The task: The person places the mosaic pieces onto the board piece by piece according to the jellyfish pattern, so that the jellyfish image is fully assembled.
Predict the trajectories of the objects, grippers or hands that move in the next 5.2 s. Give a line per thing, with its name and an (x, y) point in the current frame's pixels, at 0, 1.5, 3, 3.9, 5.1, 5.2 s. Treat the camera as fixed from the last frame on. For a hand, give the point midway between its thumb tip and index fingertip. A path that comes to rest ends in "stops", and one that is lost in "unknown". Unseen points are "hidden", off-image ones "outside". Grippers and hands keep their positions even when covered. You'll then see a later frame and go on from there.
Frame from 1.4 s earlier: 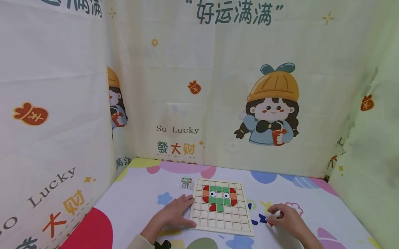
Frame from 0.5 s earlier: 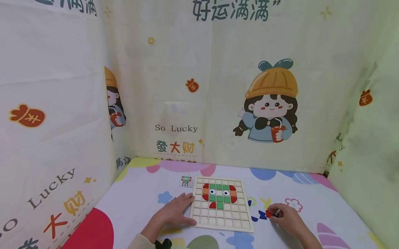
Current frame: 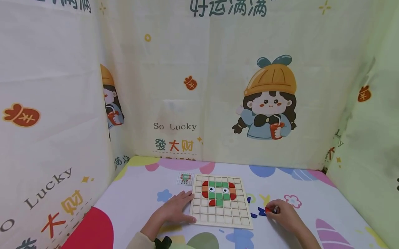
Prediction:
red quarter-circle mosaic piece: (267, 210) (234, 203) (226, 203) stops
blue half-round mosaic piece: (249, 200) hidden hidden (249, 200) (219, 205) (217, 206)
right hand: (268, 214) (232, 208) (246, 199) (249, 203) (218, 209) (216, 210)

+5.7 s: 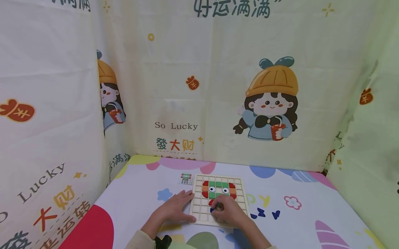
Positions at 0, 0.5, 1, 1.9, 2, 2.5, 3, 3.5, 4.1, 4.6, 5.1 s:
right hand: (211, 214) (217, 209) (225, 206) (245, 206) (251, 207) (260, 212) (259, 211) (258, 210) stops

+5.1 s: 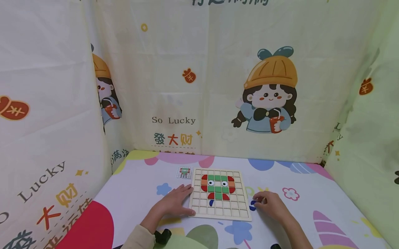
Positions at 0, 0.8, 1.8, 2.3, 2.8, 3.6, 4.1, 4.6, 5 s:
blue half-round mosaic piece: (253, 202) (251, 207) (243, 205) (227, 204) stops
right hand: (255, 205) (251, 210) (242, 208) (227, 209) (235, 208) (256, 213) (256, 211) (250, 213) (251, 211)

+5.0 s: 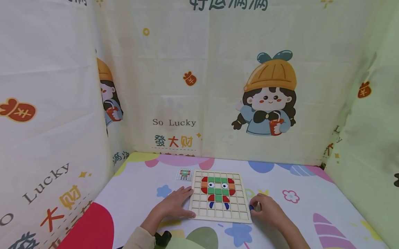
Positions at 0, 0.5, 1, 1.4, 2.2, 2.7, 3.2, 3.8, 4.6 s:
blue half-round mosaic piece: (251, 207) (233, 211) (228, 213) (228, 209) stops
blue half-round mosaic piece: (264, 211) (264, 211) (264, 211) (264, 211) (265, 210) (262, 211) (259, 211) (253, 206) (251, 207)
right hand: (251, 213) (232, 216) (227, 218) (235, 214) (265, 217) (261, 212) (260, 215) (254, 210) (250, 212)

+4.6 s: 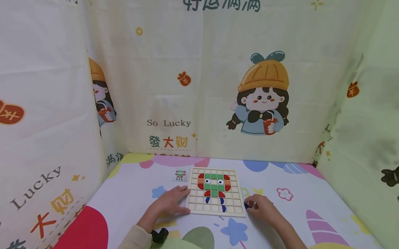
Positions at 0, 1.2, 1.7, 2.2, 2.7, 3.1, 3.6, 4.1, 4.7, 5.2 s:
blue half-round mosaic piece: (246, 205) (218, 200) stops
blue half-round mosaic piece: (271, 205) (271, 205) (271, 205) (271, 205) (271, 205) (272, 205) (259, 203) (251, 204) (251, 205) (240, 201)
blue half-round mosaic piece: (268, 207) (268, 207) (268, 207) (268, 207) (268, 207) (268, 207) (256, 207) (248, 206) stops
right hand: (246, 210) (217, 204) (214, 204) (232, 202) (261, 207) (272, 210) (261, 208) (252, 209) (251, 209) (239, 205)

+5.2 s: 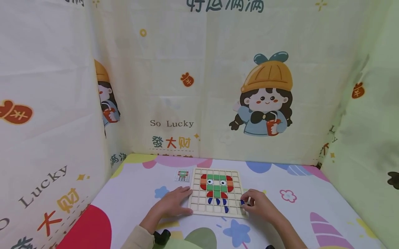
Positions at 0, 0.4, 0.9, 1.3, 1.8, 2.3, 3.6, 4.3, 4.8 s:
blue half-round mosaic piece: (243, 202) (225, 206) (218, 208) (218, 209) (218, 209) (218, 209) hidden hidden hidden
blue half-round mosaic piece: (250, 207) (250, 207) (250, 207) (250, 207) (250, 207) (250, 206) (214, 208) stops
right hand: (242, 206) (224, 211) (217, 213) (224, 210) (250, 210) (249, 211) (211, 213) (211, 206) (208, 203)

